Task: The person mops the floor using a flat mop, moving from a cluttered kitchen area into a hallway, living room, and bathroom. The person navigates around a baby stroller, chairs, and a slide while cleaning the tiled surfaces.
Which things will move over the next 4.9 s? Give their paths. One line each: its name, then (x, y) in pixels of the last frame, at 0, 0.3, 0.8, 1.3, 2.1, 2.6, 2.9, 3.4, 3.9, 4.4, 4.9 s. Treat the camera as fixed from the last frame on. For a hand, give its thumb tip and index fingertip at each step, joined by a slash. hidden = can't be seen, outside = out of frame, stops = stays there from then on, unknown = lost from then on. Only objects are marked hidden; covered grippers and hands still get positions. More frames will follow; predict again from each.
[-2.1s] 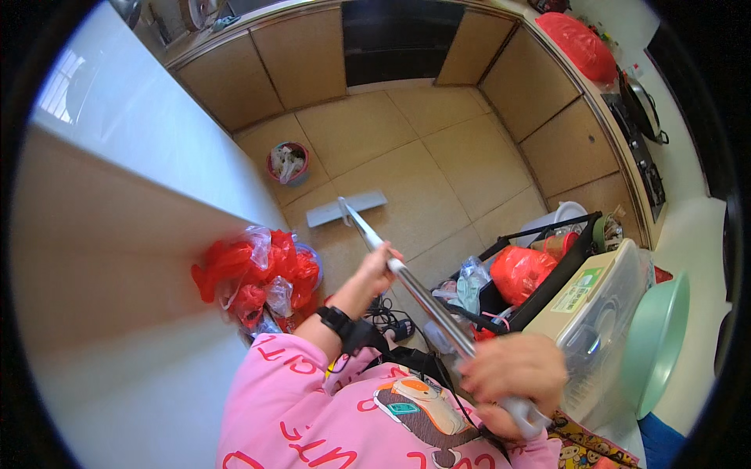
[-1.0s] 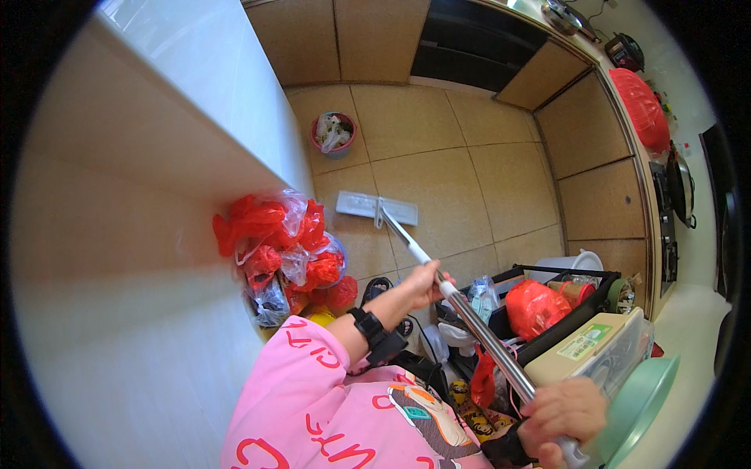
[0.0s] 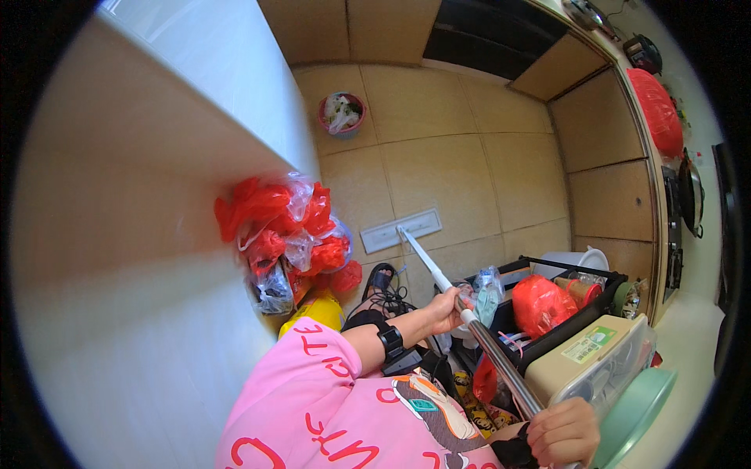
flat mop with metal handle: (469, 318) (490, 325) (469, 373) (455, 421) (472, 394) (450, 427) (438, 452) outside (411, 467) (457, 346) (481, 320)
left hand: (458, 289)/(466, 297) (476, 286)/(479, 295) (460, 324)/(463, 331) (444, 359)/(452, 371) (468, 342)/(470, 351) (449, 368)/(454, 377) (437, 393)/(445, 403) (420, 415)/(426, 426) (419, 396)/(436, 397) (450, 300)/(464, 307) (465, 273)/(469, 286)
right hand: outside/(553, 458) outside outside outside outside outside outside outside outside (486, 449)/(494, 451) (532, 413)/(536, 412)

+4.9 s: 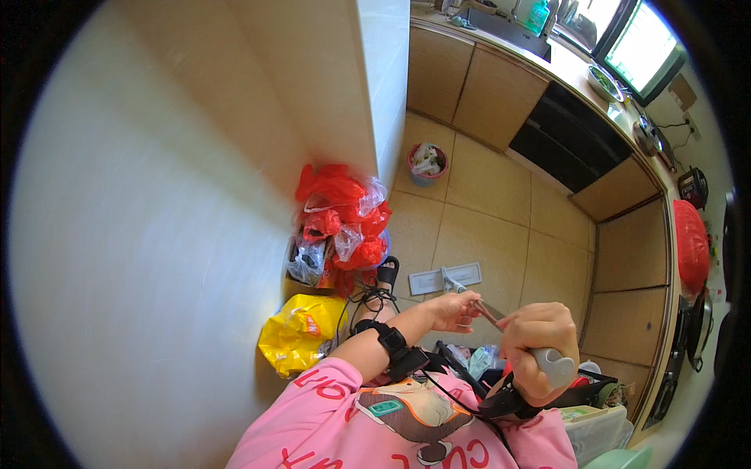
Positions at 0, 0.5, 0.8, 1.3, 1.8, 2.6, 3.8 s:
flat mop with metal handle: (483, 310) (488, 310) (487, 307) (476, 283) (401, 371) (338, 466) outside
left hand: (479, 296)/(478, 308) (483, 297)/(482, 308) (481, 294)/(481, 306) (478, 277)/(478, 289) (428, 354)/(427, 358) (376, 436)/(376, 439) outside
right hand: (516, 356)/(520, 353) (523, 353)/(526, 350) (522, 345)/(525, 341) (505, 354)/(523, 353) outside outside outside

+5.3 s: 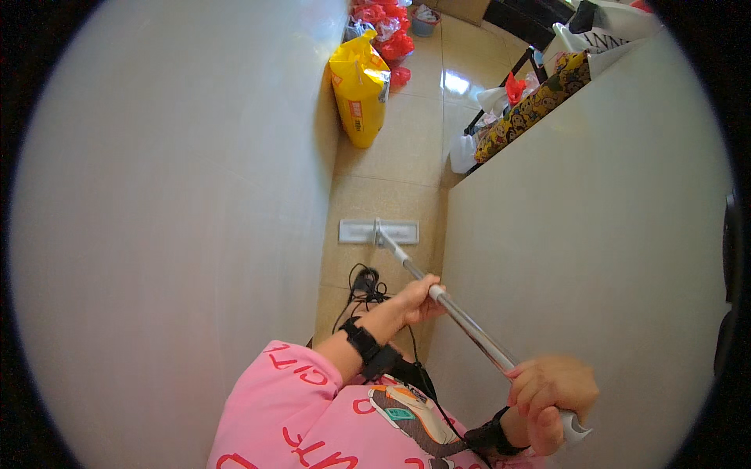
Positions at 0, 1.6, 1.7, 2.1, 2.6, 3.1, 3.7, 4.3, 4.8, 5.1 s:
flat mop with metal handle: (438, 293) (435, 245) (437, 239) (447, 340) (442, 322) (416, 452) (402, 398) (413, 456) (452, 429) (443, 449)
left hand: (437, 279)/(440, 290) (440, 234)/(440, 243) (437, 222)/(438, 229) (442, 325)/(441, 336) (436, 292)/(437, 299) (421, 426)/(417, 431) (411, 354)/(410, 357) (417, 429)/(419, 433) (442, 376)/(443, 383) (433, 413)/(429, 420)
right hand: (542, 408)/(532, 412) (450, 382)/(461, 379) (441, 349)/(450, 349) outside (459, 450)/(462, 447) outside outside outside outside outside

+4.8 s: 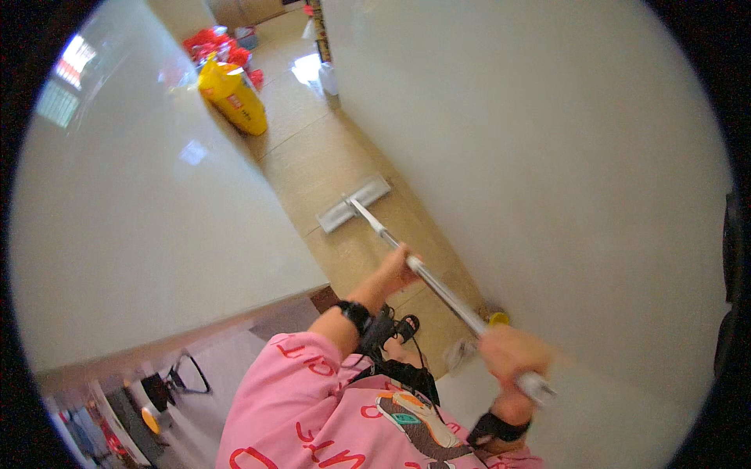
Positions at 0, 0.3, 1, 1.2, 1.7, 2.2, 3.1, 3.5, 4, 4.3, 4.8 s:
flat mop with metal handle: (415, 265) (449, 305) (435, 303) (436, 340) (423, 435) (446, 393) (416, 446) (401, 454) (441, 384) (413, 428) (420, 400)
left hand: (408, 248)/(415, 254) (440, 293)/(442, 302) (422, 277)/(425, 283) (425, 310)/(425, 312) (419, 410)/(417, 415) (446, 361)/(441, 364) (414, 427)/(406, 431) (392, 431)/(386, 433) (442, 353)/(437, 358) (407, 404)/(399, 410) (419, 366)/(414, 371)
right hand: (503, 402)/(508, 380) (509, 406)/(512, 408) (465, 390)/(472, 388) (455, 430)/(463, 427) outside (416, 465)/outside outside outside (404, 453)/(407, 453) outside outside

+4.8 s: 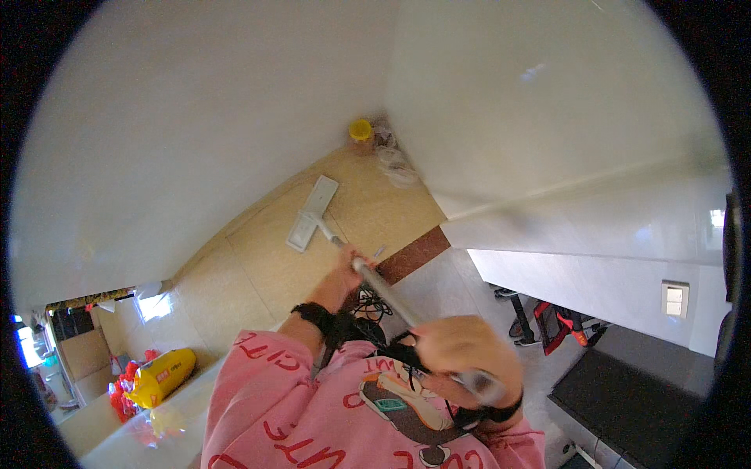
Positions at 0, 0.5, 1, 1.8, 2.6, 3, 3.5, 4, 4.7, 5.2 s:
flat mop with metal handle: (361, 267) (464, 351) (503, 407) (501, 427) (522, 433) (522, 445) (502, 443) outside outside outside
left hand: (357, 246)/(362, 254) (444, 318)/(443, 322) (481, 375)/(480, 379) (484, 401)/(479, 404) (500, 398)/(496, 400) (501, 399)/(498, 397) (464, 409)/(473, 403) (493, 431)/(491, 434) (490, 452)/(486, 455) (447, 435)/(444, 437)
right hand: (438, 386)/(447, 366) (523, 452)/(529, 445) outside outside outside outside outside outside outside outside

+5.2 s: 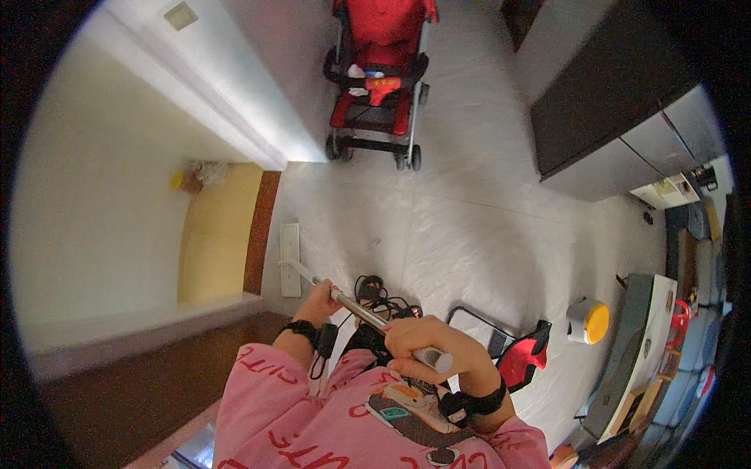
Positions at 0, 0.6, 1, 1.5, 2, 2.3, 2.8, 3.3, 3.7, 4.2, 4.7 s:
flat mop with metal handle: (339, 297) (469, 304) (401, 305) (342, 321) (454, 338) (401, 358) (378, 356) (481, 318) (431, 277) (563, 290) (588, 221)
left hand: (332, 277)/(335, 282) (471, 285)/(477, 296) (411, 283)/(417, 293) (364, 307)/(364, 305) (453, 282)/(459, 287) (405, 310)/(413, 311) (383, 321)/(386, 323) (479, 288)/(481, 291) (415, 259)/(416, 262) (534, 280)/(534, 289) (554, 211)/(552, 217)
right hand: (399, 371)/(414, 364) (537, 439)/(551, 432) outside/(523, 439) (408, 423)/(426, 388) outside/(503, 438) outside/(536, 463) outside/(485, 459) outside/(549, 465) (531, 391)/(532, 376) (654, 366)/(651, 368) (653, 325)/(662, 311)

